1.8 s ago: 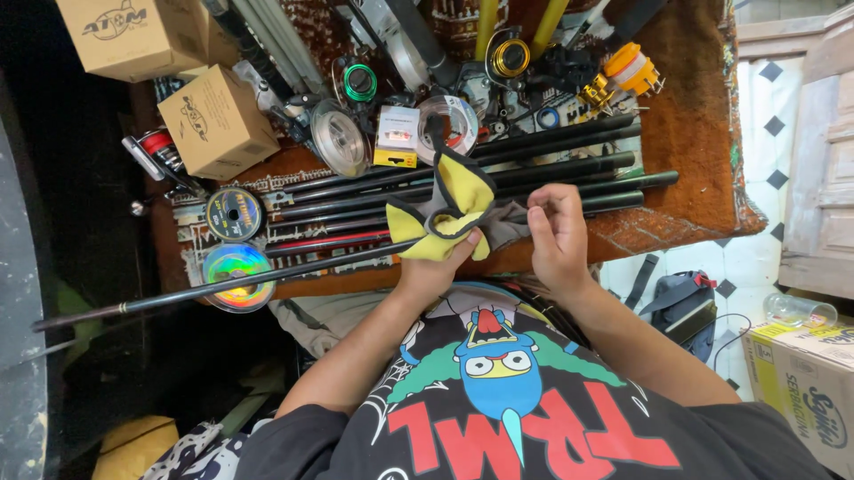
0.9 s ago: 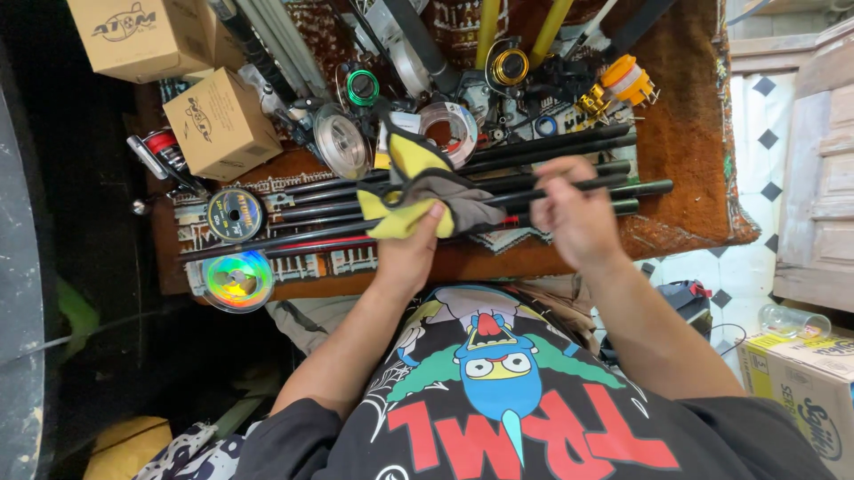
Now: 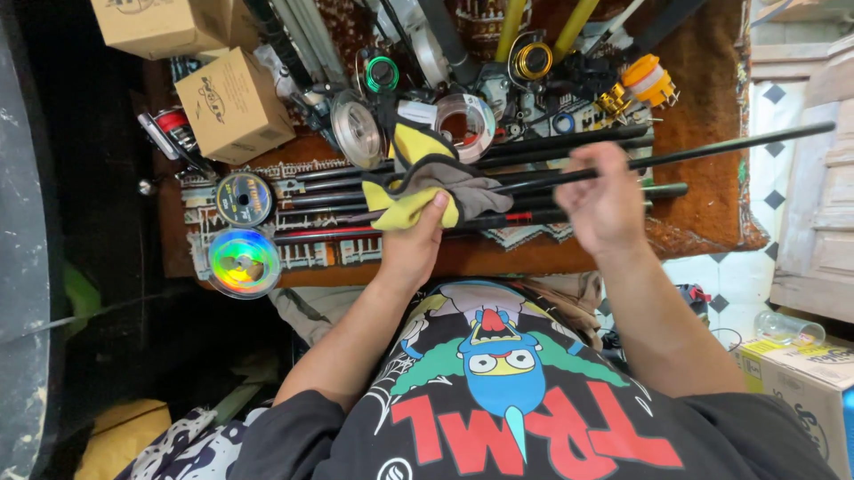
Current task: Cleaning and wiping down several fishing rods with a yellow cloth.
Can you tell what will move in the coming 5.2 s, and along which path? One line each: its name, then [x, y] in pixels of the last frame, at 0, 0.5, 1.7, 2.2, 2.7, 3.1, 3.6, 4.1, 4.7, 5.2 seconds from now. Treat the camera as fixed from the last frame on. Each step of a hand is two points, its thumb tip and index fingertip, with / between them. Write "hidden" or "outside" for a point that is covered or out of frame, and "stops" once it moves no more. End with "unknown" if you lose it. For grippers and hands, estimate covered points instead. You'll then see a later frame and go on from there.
yellow and gray cloth: [427, 184] [421, 182] [439, 192] [454, 195] [407, 185] [414, 188] [428, 198] [441, 199] [470, 220] [470, 220]
black telescopic fishing rod: [594, 172] [592, 177] [312, 237] [308, 227] [419, 202] [515, 186] [592, 185] [692, 165] [675, 162] [669, 183]
left hand: [445, 199]/[433, 183] [441, 197]/[431, 181] [465, 216]/[448, 201] [480, 221]/[467, 209] [418, 198]/[410, 193] [427, 200]/[413, 192] [444, 212]/[431, 203] [452, 212]/[453, 207] [432, 200]/[448, 178] [412, 188]/[436, 165]
right hand: [603, 144]/[579, 152] [565, 159]/[551, 177] [543, 172]/[529, 175] [515, 201]/[517, 178] [664, 140]/[649, 118] [584, 160]/[565, 165] [546, 182]/[530, 184] [697, 141]/[673, 157] [674, 140]/[646, 160] [615, 163]/[591, 179]

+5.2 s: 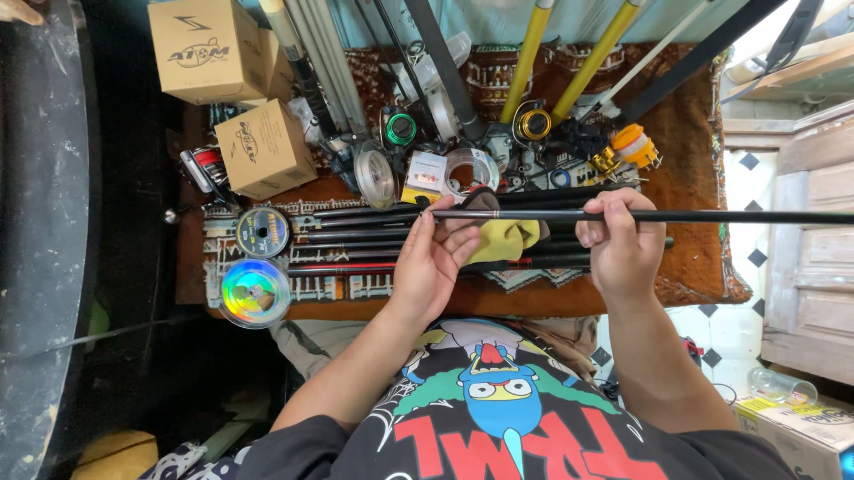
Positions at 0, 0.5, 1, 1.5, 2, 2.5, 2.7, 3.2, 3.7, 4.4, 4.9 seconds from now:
black telescopic fishing rod: [660, 216] [653, 215] [638, 198] [648, 232] [636, 223] [660, 216] [675, 220] [679, 232] [683, 237] [684, 236] [693, 247]
left hand: [426, 215]/[448, 196] [421, 219]/[443, 201] [421, 216]/[441, 203] [451, 227]/[464, 217] [408, 215]/[414, 204] [464, 232]/[470, 221] [445, 224]/[453, 214] [465, 231]/[471, 223] [463, 233]/[460, 218] [472, 231]/[473, 224] [486, 247]/[483, 241]
right hand: [612, 198]/[590, 212] [604, 197]/[579, 209] [558, 221]/[544, 241] [466, 249]/[456, 212] [508, 217]/[480, 208] [495, 223]/[467, 218] [506, 220]/[475, 213] [500, 229]/[471, 217] [522, 231]/[494, 213] [525, 239]/[494, 224] [542, 241]/[512, 225]

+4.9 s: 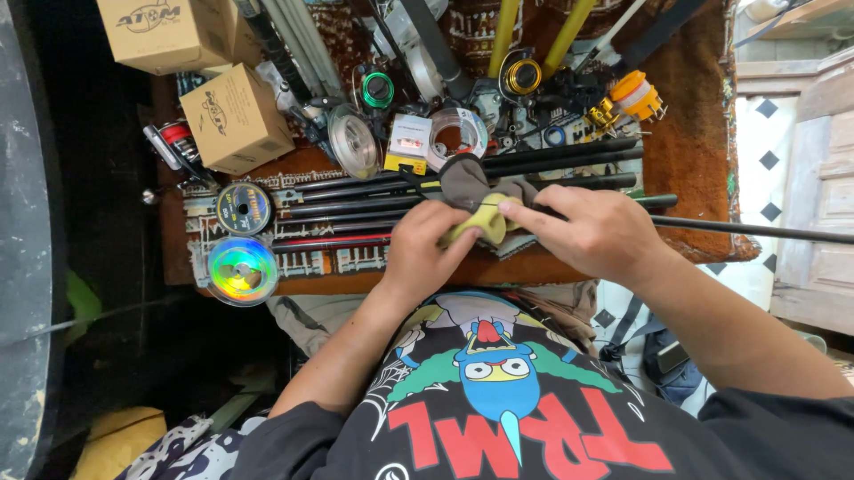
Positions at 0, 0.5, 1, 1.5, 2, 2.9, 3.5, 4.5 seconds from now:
yellow and gray cloth: [480, 211] [473, 204] [432, 191] [433, 194] [441, 201] [444, 201] [441, 201] [450, 204]
black telescopic fishing rod: [701, 225] [687, 234] [683, 209] [674, 209] [672, 204] [663, 214] stops
left hand: [477, 226]/[474, 220] [445, 211]/[466, 196] [391, 189]/[398, 191] [398, 198]/[402, 197] [417, 208]/[422, 208] [432, 213]/[433, 209] [417, 207]/[421, 205] [437, 216]/[437, 217]
right hand: [536, 219]/[503, 203] [520, 218]/[481, 200] [512, 204]/[481, 194] [492, 211]/[461, 204] [486, 216]/[459, 207] [479, 226]/[463, 210] [483, 221]/[458, 207] [484, 225]/[455, 207]

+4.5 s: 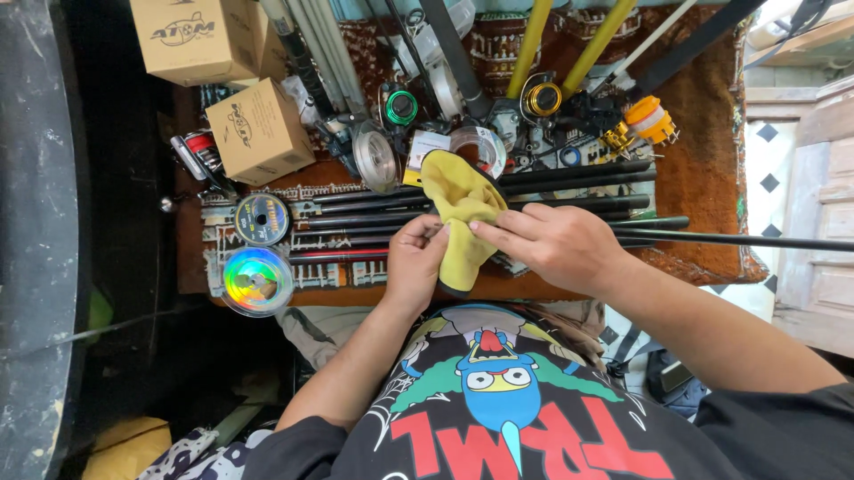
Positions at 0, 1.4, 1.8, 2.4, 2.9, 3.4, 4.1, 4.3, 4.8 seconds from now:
yellow and gray cloth: [462, 217] [464, 216] [442, 206] [458, 209] [461, 218] [461, 219] [476, 235] [475, 244] [473, 242]
black telescopic fishing rod: [681, 236] [678, 253] [686, 254] [673, 255] [671, 246] [674, 245] [717, 270] [721, 287] [718, 289]
left hand: [448, 228]/[449, 230] [462, 234]/[461, 219] [394, 208]/[404, 203] [447, 221]/[450, 219] [449, 232]/[450, 228] [447, 231]/[448, 226] [475, 257]/[475, 244] [454, 255]/[457, 245] [466, 260]/[466, 248]
right hand: [501, 240]/[473, 221] [497, 240]/[470, 226] [509, 231]/[484, 217] [489, 237]/[467, 222] [490, 242]/[467, 227] [494, 240]/[469, 229] [529, 269]/[503, 254] [546, 278]/[518, 261] [538, 282]/[509, 271]

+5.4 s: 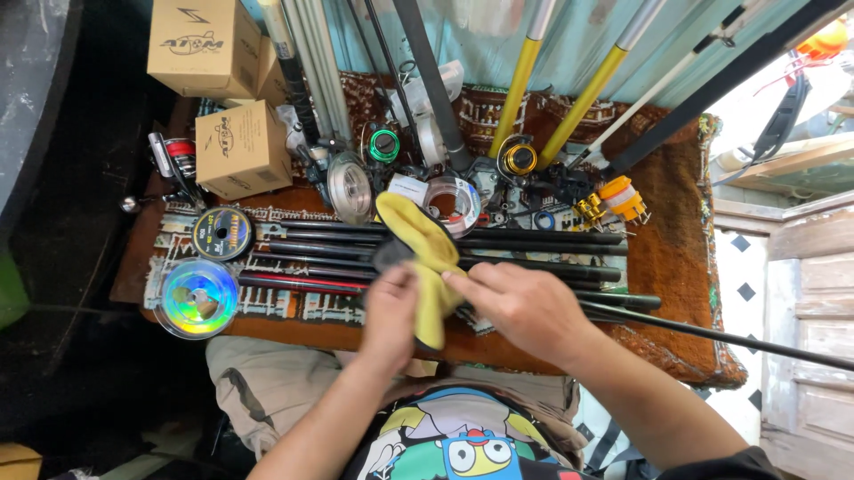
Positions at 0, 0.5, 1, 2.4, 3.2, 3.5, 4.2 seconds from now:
yellow and gray cloth: [420, 260] [422, 258] [414, 260] [439, 257] [424, 248] [435, 248] [422, 242]
black telescopic fishing rod: [664, 324] [669, 316] [673, 315] [692, 243] [705, 233] stops
left hand: [416, 274]/[421, 269] [396, 263]/[403, 264] [378, 260]/[382, 258] [417, 244]/[415, 233] [372, 229]/[386, 226] [406, 238]/[414, 237] [380, 231]/[395, 228]
right hand: [470, 295]/[449, 278] [479, 288]/[455, 272] [487, 287]/[459, 269] [490, 238]/[460, 232] [497, 230]/[475, 225] [490, 235]/[463, 238] [479, 229]/[475, 231]

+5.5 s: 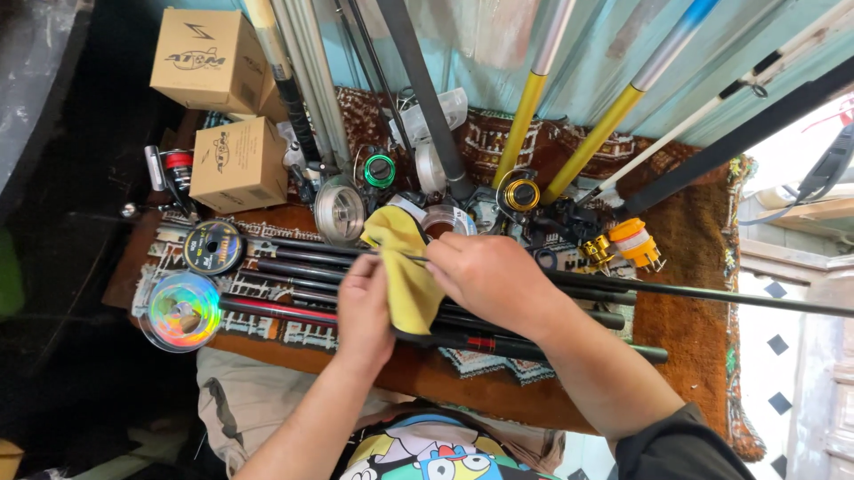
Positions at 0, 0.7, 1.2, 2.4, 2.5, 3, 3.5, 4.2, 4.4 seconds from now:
yellow and gray cloth: [404, 267] [399, 270] [401, 268] [393, 266] [404, 275] [391, 266] [388, 257] [389, 256] [404, 259]
black telescopic fishing rod: [657, 288] [648, 277] [644, 279] [647, 281] [646, 271] [654, 275] [643, 269] [646, 268] [643, 274]
left hand: [388, 257]/[391, 264] [368, 252]/[378, 263] [380, 258]/[384, 265] [367, 251]/[373, 252] [392, 263]/[394, 264] [357, 242]/[368, 248] [351, 230]/[359, 238] [357, 222]/[361, 227] [393, 241]/[395, 244]
right hand: [433, 264]/[440, 262] [431, 258]/[415, 256] [427, 265]/[408, 259] [441, 260]/[411, 252] [438, 264]/[413, 261] [453, 257]/[420, 248] [455, 250]/[431, 245] [463, 242]/[438, 234] [442, 253]/[416, 248]

